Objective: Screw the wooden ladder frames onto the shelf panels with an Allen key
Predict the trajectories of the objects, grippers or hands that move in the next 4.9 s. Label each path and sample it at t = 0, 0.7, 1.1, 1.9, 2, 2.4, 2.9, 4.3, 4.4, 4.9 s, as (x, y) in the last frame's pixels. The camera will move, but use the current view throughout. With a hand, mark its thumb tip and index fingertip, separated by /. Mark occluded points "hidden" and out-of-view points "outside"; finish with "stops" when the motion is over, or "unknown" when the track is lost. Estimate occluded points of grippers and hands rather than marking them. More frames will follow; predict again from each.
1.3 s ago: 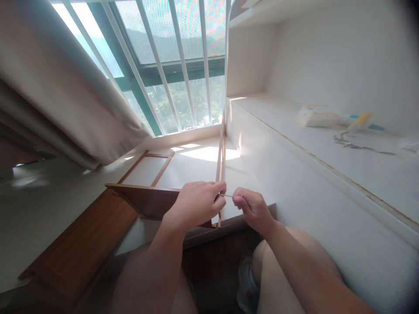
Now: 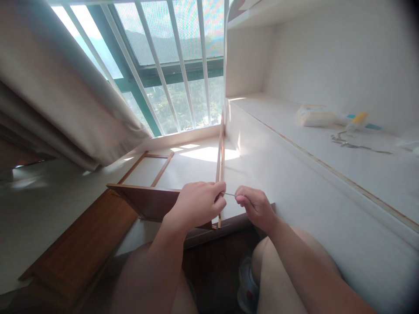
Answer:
wooden shelf panel: (158, 204) (155, 206) (155, 207) (155, 206) (155, 206) (156, 207) (156, 207) (153, 217) stops
right hand: (237, 197)/(242, 208) (235, 200)/(241, 211) (235, 201)/(241, 211) (236, 193)/(244, 213) (236, 191)/(244, 212) (239, 188)/(246, 209) (234, 198)/(240, 214) (236, 197)/(241, 214) (236, 196)/(242, 215) (236, 191)/(245, 215)

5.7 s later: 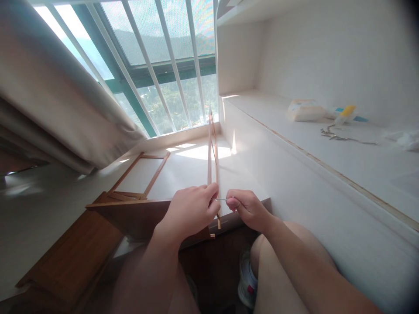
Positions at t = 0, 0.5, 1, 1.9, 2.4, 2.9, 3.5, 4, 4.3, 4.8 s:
right hand: (229, 200)/(234, 211) (229, 198)/(235, 210) (229, 195)/(236, 212) (227, 189)/(235, 211) (229, 198)/(233, 210) (229, 198)/(233, 209) (229, 195)/(235, 213) (229, 189)/(235, 213) (229, 192)/(235, 212) (229, 198)/(230, 208)

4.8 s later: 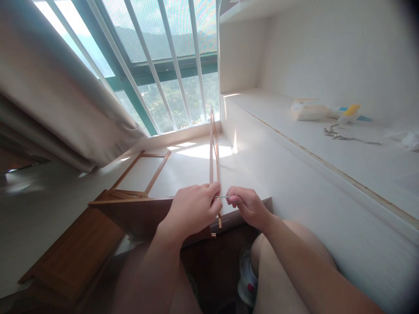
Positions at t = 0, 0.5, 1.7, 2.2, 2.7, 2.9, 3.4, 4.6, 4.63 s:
right hand: (232, 197)/(232, 207) (231, 194)/(234, 212) (230, 198)/(233, 208) (231, 192)/(235, 215) (230, 188)/(236, 213) (230, 188)/(236, 212) (229, 198)/(230, 206) (231, 188)/(237, 213) (231, 188)/(237, 213)

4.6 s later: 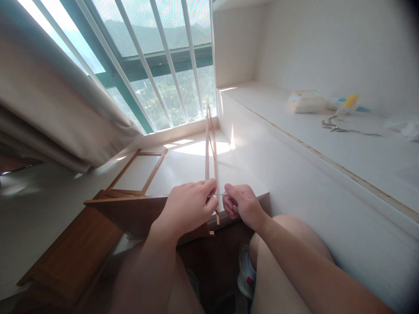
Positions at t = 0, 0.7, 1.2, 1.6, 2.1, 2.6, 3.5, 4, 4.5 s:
metal Allen key: (221, 194) (222, 194) (222, 194) (222, 194) (223, 192) (222, 193) (227, 186) (222, 193) (222, 192)
right hand: (227, 185)/(233, 210) (226, 186)/(235, 209) (226, 184)/(237, 209) (226, 185)/(237, 208) (230, 186)/(238, 207) (227, 190)/(234, 205) (233, 177)/(242, 199) (225, 191)/(234, 204) (225, 191)/(232, 200)

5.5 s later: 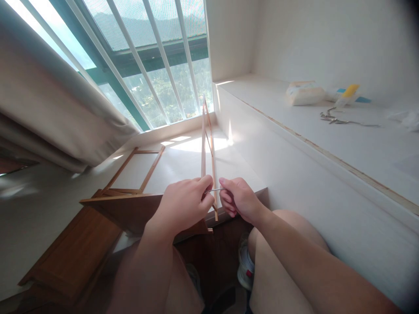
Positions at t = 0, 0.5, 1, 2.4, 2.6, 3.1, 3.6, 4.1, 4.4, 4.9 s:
left hand: (208, 193)/(207, 195) (208, 194)/(209, 192) (210, 192)/(212, 182) (209, 193)/(211, 185) stops
right hand: (221, 178)/(231, 201) (222, 184)/(231, 203) (222, 186)/(230, 200) (220, 190)/(221, 197) (219, 190)/(222, 197) (223, 182)/(228, 208) (221, 185)/(228, 201) (220, 187)/(224, 197) (218, 191)/(222, 198) (220, 187)/(227, 204)

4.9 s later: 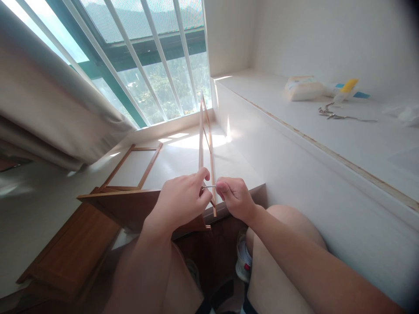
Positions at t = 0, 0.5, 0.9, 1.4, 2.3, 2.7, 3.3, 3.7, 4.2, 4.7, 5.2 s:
metal Allen key: (212, 186) (214, 187) (217, 182) (213, 179) (211, 179) (210, 180) (216, 176) (220, 181) stops
wooden shelf panel: (141, 209) (145, 208) (147, 207) (143, 204) (139, 199) (146, 190) (146, 191) (147, 191) stops
wooden ladder frame: (206, 154) (209, 153) (210, 152) (211, 153) (210, 153) (211, 146) stops
left hand: (206, 188)/(207, 183) (205, 189)/(208, 184) (206, 188)/(209, 183) (215, 206)/(212, 173) (198, 185)/(211, 159) (200, 183)/(212, 161) (208, 183)/(212, 163) stops
right hand: (218, 183)/(225, 200) (218, 176)/(226, 203) (225, 174)/(233, 198) (223, 172)/(217, 187) (215, 170)/(218, 190) (213, 171)/(216, 189) (223, 175)/(226, 189) (226, 179)/(231, 191) (225, 180)/(231, 191) (227, 175)/(234, 195) (227, 173)/(235, 197)

